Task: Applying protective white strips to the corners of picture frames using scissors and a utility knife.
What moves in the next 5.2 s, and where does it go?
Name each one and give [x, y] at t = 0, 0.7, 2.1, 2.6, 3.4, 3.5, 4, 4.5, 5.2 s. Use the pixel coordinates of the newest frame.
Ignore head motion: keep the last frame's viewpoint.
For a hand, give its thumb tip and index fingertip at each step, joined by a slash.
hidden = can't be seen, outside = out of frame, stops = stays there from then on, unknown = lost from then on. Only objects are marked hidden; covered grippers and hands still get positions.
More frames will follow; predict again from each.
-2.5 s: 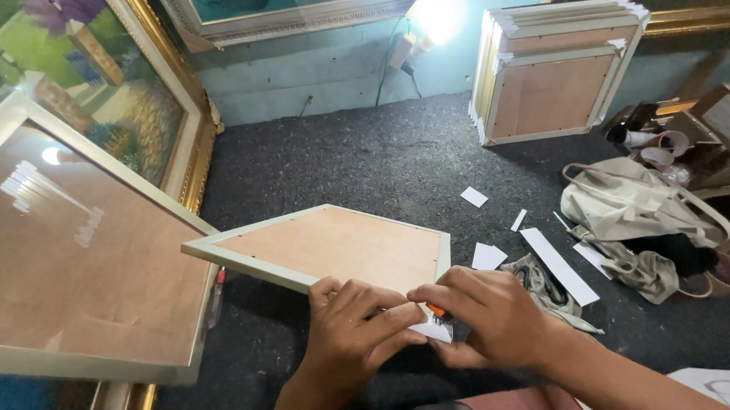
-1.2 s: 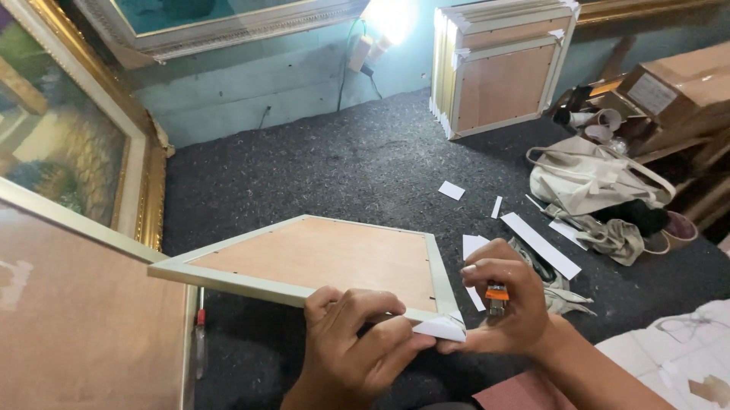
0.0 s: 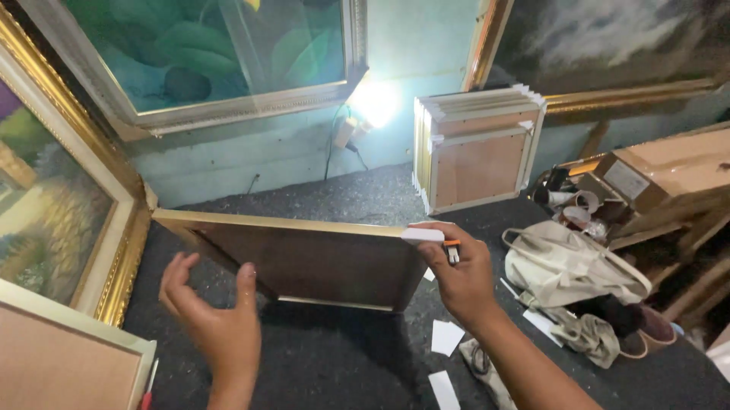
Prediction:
picture frame with brown backing: [314, 262] [440, 207] [297, 250] [294, 256] [294, 257] [292, 255] [295, 252] [291, 248] [288, 249]
metal stapler with orange tips: [453, 251] [556, 219] [458, 328] [462, 309] [425, 260] [424, 257] [424, 246] [423, 243] [392, 250]
white card strip: [422, 236] [574, 185] [393, 296] [393, 299] [394, 292] [395, 290] [395, 286] [393, 286] [389, 286]
white card strip: [441, 337] [441, 337] [444, 335] [442, 318] [390, 222] [388, 220] [384, 218] [389, 212] [385, 208]
left hand: [244, 268]/[195, 259] [408, 203]/[372, 209] [329, 209]/[306, 206] [322, 205]/[304, 219] [382, 248]/[383, 215] [383, 244]/[383, 213] [387, 230]/[387, 208] [390, 215]/[383, 206] [388, 212]/[376, 208]
right hand: [424, 242]/[414, 229] [574, 188]/[561, 200] [443, 352]/[444, 317] [453, 316]/[452, 307] [405, 231]/[410, 229] [404, 228]/[410, 227] [400, 230]/[407, 225] [406, 233]/[413, 225] [378, 250]/[402, 213]

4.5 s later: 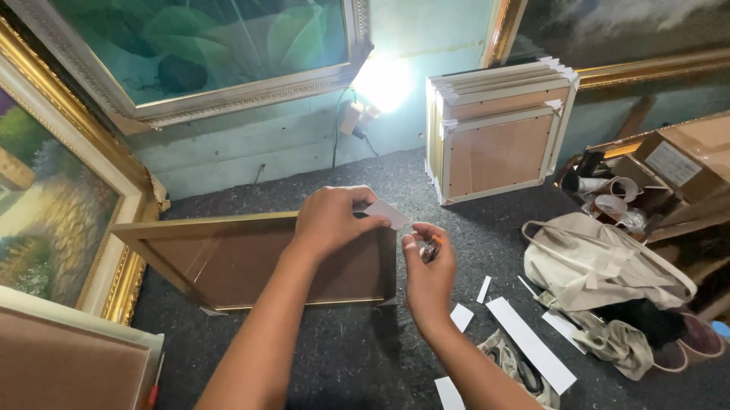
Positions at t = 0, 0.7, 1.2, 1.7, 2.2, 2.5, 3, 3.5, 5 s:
picture frame with brown backing: [274, 260] [272, 259] [268, 258] [266, 263] [265, 287] [252, 324] [261, 354] [259, 354] [256, 282]
metal stapler with orange tips: [425, 251] [389, 259] [400, 250] [410, 272] [433, 308] [444, 332] [465, 366] [458, 369] [437, 285]
white card strip: [388, 302] [384, 301] [381, 301] [384, 304] hidden hidden hidden hidden [377, 320]
white card strip: [388, 214] [380, 209] [373, 208] [376, 220] [385, 273] [390, 329] [394, 395] [390, 398] [361, 268]
left hand: [386, 221]/[378, 210] [385, 217]/[371, 211] [385, 215]/[374, 212] [382, 222]/[390, 212] [391, 268]/[389, 260] [394, 328]/[395, 311] [391, 377]/[398, 368] [394, 384]/[398, 369] [380, 269]/[375, 259]
right hand: [406, 239]/[414, 230] [373, 259]/[402, 217] [380, 232]/[396, 208] [387, 230]/[391, 224] [424, 256]/[408, 275] [429, 292]/[432, 310] [422, 387]/[404, 337] [400, 385]/[398, 353] [409, 282]/[407, 268]

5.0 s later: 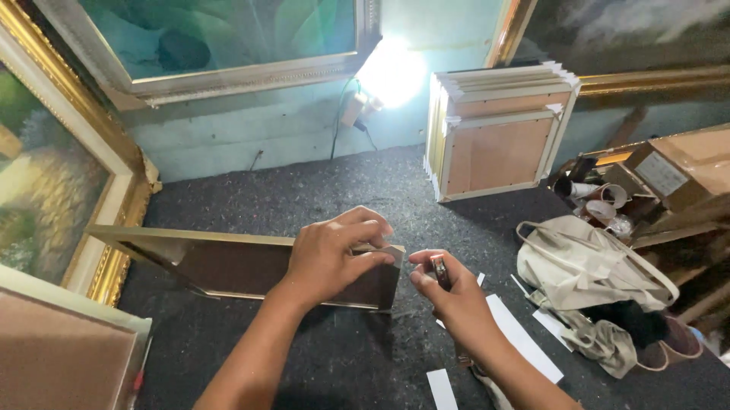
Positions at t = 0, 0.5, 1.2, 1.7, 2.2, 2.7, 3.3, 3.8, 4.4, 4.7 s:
picture frame with brown backing: [262, 268] [275, 251] [286, 249] [289, 255] [282, 259] [276, 271] [255, 285] [250, 319] [247, 327] [248, 328]
metal stapler with orange tips: [443, 279] [434, 267] [430, 235] [423, 228] [406, 244] [412, 249] [437, 316] [410, 322] [386, 357] [383, 361]
white card strip: [392, 254] [395, 230] [392, 216] [391, 225] [390, 231] [389, 243] [388, 291] [386, 352] [385, 371] [383, 373]
left hand: [389, 260]/[384, 250] [391, 230]/[385, 226] [390, 217]/[385, 211] [391, 228]/[385, 217] [379, 233]/[376, 217] [374, 246]/[381, 236] [378, 296]/[379, 278] [381, 361]/[372, 346] [377, 374]/[371, 366] [376, 382]/[369, 366]
right hand: [416, 275]/[412, 261] [409, 216]/[399, 220] [405, 199]/[405, 222] [399, 214]/[402, 223] [385, 243]/[384, 217] [380, 253]/[384, 237] [427, 240]/[409, 269] [398, 346]/[389, 316] [381, 374]/[369, 347] [378, 377]/[370, 355]

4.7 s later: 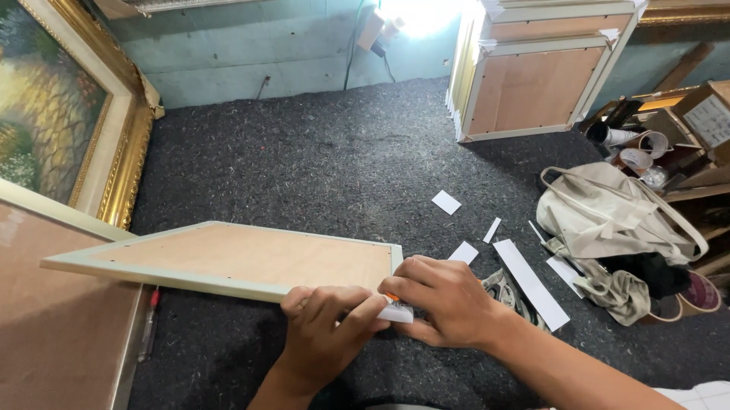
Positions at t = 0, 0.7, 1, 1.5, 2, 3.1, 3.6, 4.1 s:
picture frame with brown backing: [251, 257] [247, 259] [244, 257] [272, 187] [281, 186] [443, 138] [316, 111] [265, 126]
metal stapler with orange tips: [396, 300] [397, 299] [453, 271] [436, 203] [446, 198] hidden hidden hidden
white card strip: hidden hidden hidden [395, 246] [393, 253] hidden [256, 220] hidden
white card strip: [396, 312] [391, 313] [393, 300] [404, 169] [432, 160] [236, 81] [82, 14] [73, 36]
left hand: [388, 320]/[380, 304] [382, 331]/[372, 308] [400, 318]/[375, 291] [380, 183]/[400, 162] [290, 150]/[323, 90] [471, 18]/[400, 3] [360, 29]/outside [314, 57]/[276, 34]
right hand: [391, 315]/[382, 293] [380, 326]/[376, 295] [425, 296]/[411, 253] [413, 151]/[418, 185] [448, 141]/[437, 171] unknown

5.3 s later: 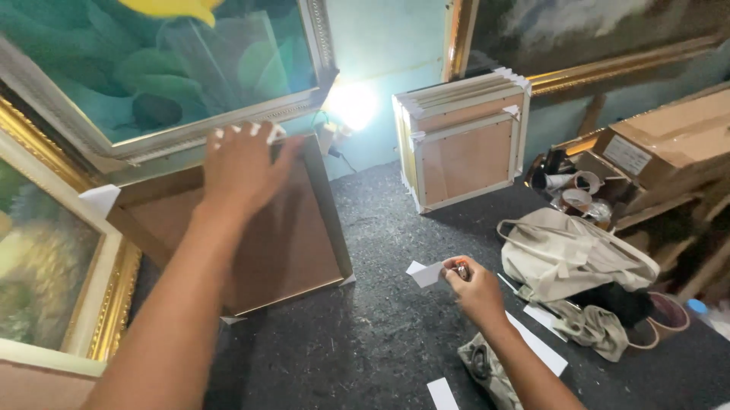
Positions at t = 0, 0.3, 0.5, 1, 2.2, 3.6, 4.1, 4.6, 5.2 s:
picture frame with brown backing: [251, 228] [241, 243] [233, 250] [218, 268] [220, 264] [235, 342] [259, 365] [257, 371] [255, 371]
metal stapler with orange tips: [461, 272] [433, 248] [409, 248] [376, 246] [336, 248] [414, 303] [405, 328] [431, 339] [420, 333]
white card strip: [100, 199] [77, 234] [71, 258] [61, 286] [69, 266] outside outside stops
white card strip: [428, 274] [386, 215] [363, 205] [319, 211] [312, 193] [361, 314] [390, 382] [388, 390] [388, 391]
left hand: [297, 142]/[274, 140] [316, 178]/[296, 170] [327, 225]/[309, 182] [323, 238]/[308, 210] [320, 196]/[301, 195] [357, 320]/[359, 299] [378, 382]/[379, 358] [371, 380]/[376, 364] [370, 378]/[373, 363]
right hand: [448, 275]/[445, 268] [406, 230]/[406, 231] [383, 222]/[386, 219] [347, 223]/[351, 218] [320, 245]/[348, 191] [395, 270]/[391, 293] [402, 359]/[389, 317] [398, 378]/[376, 345] [385, 378]/[380, 353]

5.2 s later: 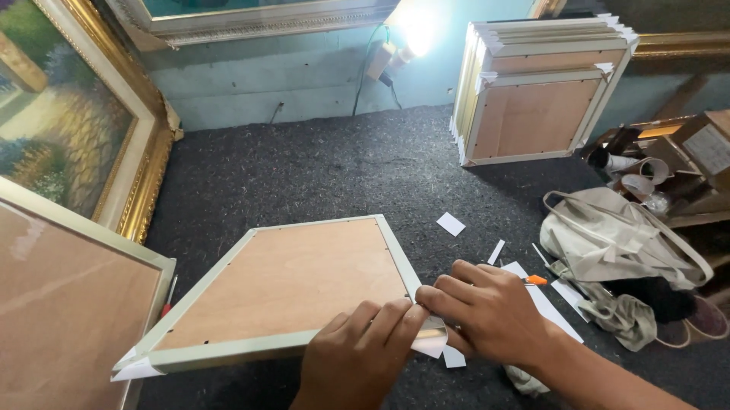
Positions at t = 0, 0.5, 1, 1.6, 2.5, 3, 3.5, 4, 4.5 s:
picture frame with brown backing: [291, 288] [285, 283] [273, 181] [297, 159] [321, 171] [315, 167] [308, 170] [262, 184] [234, 239]
metal stapler with orange tips: [479, 289] [448, 275] [452, 211] [458, 174] [460, 119] [438, 116] [451, 115] [462, 219] [459, 262]
white card strip: [136, 367] [114, 349] [90, 115] [116, 63] [137, 79] [144, 73] [131, 75] [83, 126] [54, 219]
white card strip: [430, 339] [419, 327] [408, 161] [413, 116] [414, 112] [417, 107] [420, 105] [405, 172] [392, 264]
left hand: [411, 322]/[418, 308] [403, 317]/[409, 310] [407, 169]/[380, 158] [401, 105]/[395, 96] [408, 106]/[396, 95] [413, 99]/[404, 90] [412, 106]/[414, 83] [405, 175]/[399, 156] [395, 275]/[378, 259]
right hand: [433, 326]/[424, 299] [428, 306]/[429, 264] [424, 213]/[428, 199] [434, 96]/[420, 113] [430, 104]/[431, 112] [415, 120]/[414, 78] [410, 109]/[410, 101] [421, 186]/[415, 166] [437, 203]/[445, 224]

